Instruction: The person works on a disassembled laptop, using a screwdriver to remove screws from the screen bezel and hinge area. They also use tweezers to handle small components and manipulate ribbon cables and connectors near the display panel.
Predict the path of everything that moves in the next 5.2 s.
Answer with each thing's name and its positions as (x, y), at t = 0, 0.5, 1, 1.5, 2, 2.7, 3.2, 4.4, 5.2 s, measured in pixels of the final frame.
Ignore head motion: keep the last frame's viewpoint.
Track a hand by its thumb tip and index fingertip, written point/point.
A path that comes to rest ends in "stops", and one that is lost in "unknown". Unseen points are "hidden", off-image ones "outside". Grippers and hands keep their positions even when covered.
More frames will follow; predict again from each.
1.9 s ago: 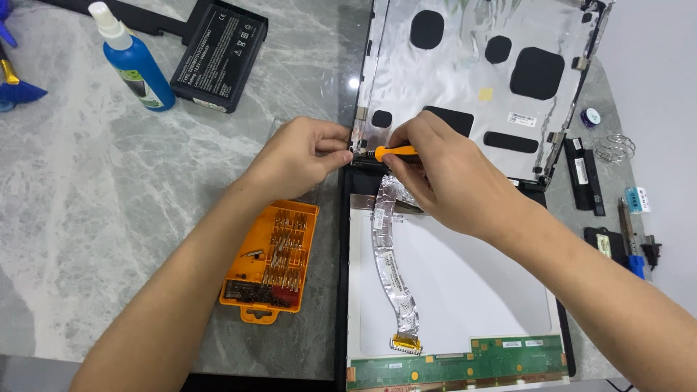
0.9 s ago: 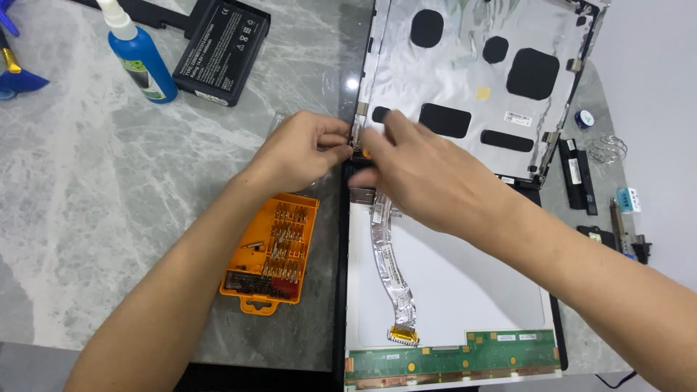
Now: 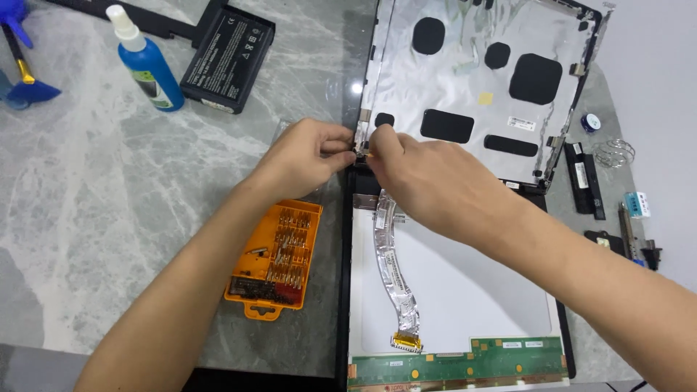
orange and black screwdriver: (369, 156) (375, 157) (377, 154) (382, 157) (376, 158) (694, 116) (557, 96) (555, 105) (529, 112)
foil-lined laptop lid: (475, 79) (478, 82) (474, 84) (476, 83) (458, 89) (463, 95) (439, 105) (448, 115) (440, 118)
left hand: (354, 158)/(363, 142) (354, 158)/(361, 139) (354, 160)/(352, 135) (355, 159)/(361, 141) (354, 159)/(350, 136) (358, 160)/(352, 137) (360, 158)/(351, 135) (370, 163)/(375, 143) (369, 165)/(374, 145)
right hand: (373, 162)/(394, 161) (377, 161)/(400, 154) (371, 171)/(401, 160) (377, 186)/(380, 142) (381, 154)/(392, 147) (693, 128)/(660, 133) (533, 90)/(526, 105) (520, 108)/(528, 125) (516, 120)/(513, 114)

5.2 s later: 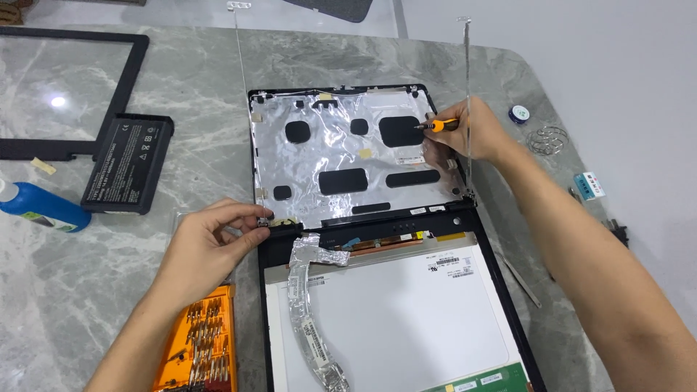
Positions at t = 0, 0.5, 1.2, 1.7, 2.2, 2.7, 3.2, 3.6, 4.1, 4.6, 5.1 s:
orange and black screwdriver: (440, 125) (438, 132) (430, 131) (346, 249) outside (242, 387) (269, 238) (260, 239) (247, 241) (272, 229) (289, 226)
left hand: (266, 234)/(269, 212) (264, 234)/(268, 212) (252, 227)/(266, 214) (228, 214)/(239, 208) (211, 204)/(221, 197) (231, 220)/(241, 213) (245, 237)/(257, 227) (242, 237)/(257, 229) (243, 263)/(262, 222) (251, 245)/(264, 224) (249, 226)/(265, 227)
right hand: (430, 136)/(427, 130) (436, 143)/(424, 131) (433, 140)/(427, 129) (562, 117)/(549, 126) outside (265, 362)/(233, 365) (284, 243)/(268, 222) (273, 246)/(265, 226) (267, 246)/(267, 226) (273, 243)/(269, 222) (292, 227)/(297, 222)

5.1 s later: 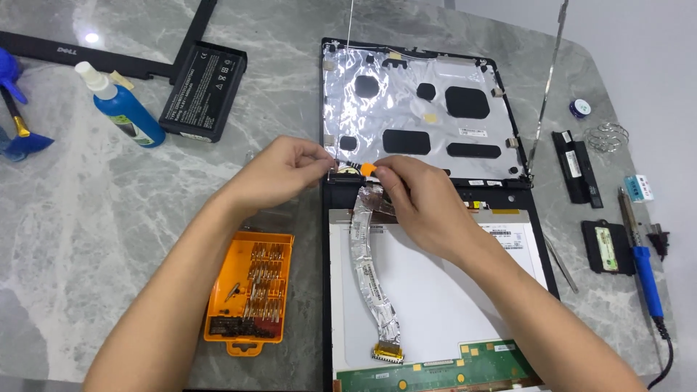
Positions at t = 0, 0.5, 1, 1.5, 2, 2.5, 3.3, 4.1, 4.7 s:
orange and black screwdriver: (370, 170) (366, 177) (370, 168) (372, 171) (367, 166) (367, 162) (384, 218) (387, 236) (391, 227)
foil-wrapped ribbon cable: (365, 270) (365, 270) (365, 270) (365, 270) (365, 270) (365, 270) (365, 270) (359, 259) (356, 247)
left hand: (327, 166)/(337, 171) (326, 164)/(337, 175) (329, 138)/(334, 170) (334, 136)/(334, 179) (315, 118)/(333, 170) (311, 111)/(334, 168) (317, 145)/(321, 160) (335, 183)/(345, 181) (339, 217)/(346, 207)
right hand: (378, 169)/(374, 168) (373, 179)/(370, 174) (384, 173)/(382, 174) (371, 173)/(370, 166) (356, 178)/(356, 166) (357, 176)/(353, 162) (378, 220)/(362, 192) (383, 229)/(360, 194) (379, 221)/(365, 188)

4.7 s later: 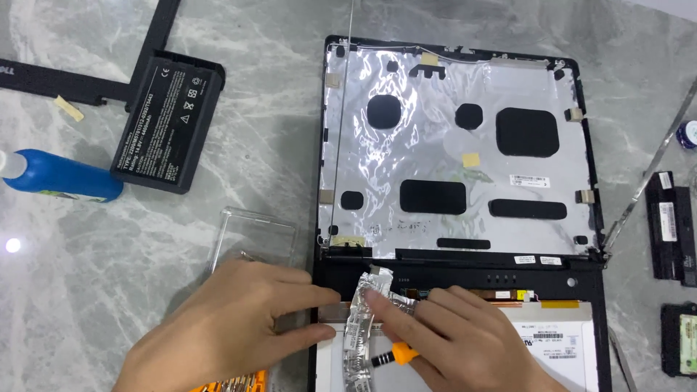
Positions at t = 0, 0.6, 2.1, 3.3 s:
orange and black screwdriver: (402, 353) (429, 321) (498, 326) (482, 318)
foil-wrapped ribbon cable: (357, 348) (413, 355) outside (373, 391)
left hand: (333, 334)/(344, 310) (317, 304)/(324, 301) (417, 326)/(417, 307) (434, 332)/(434, 304)
right hand: (388, 329)/(371, 291) (405, 302)/(399, 283) (495, 336)/(489, 299) (475, 323)/(468, 306)

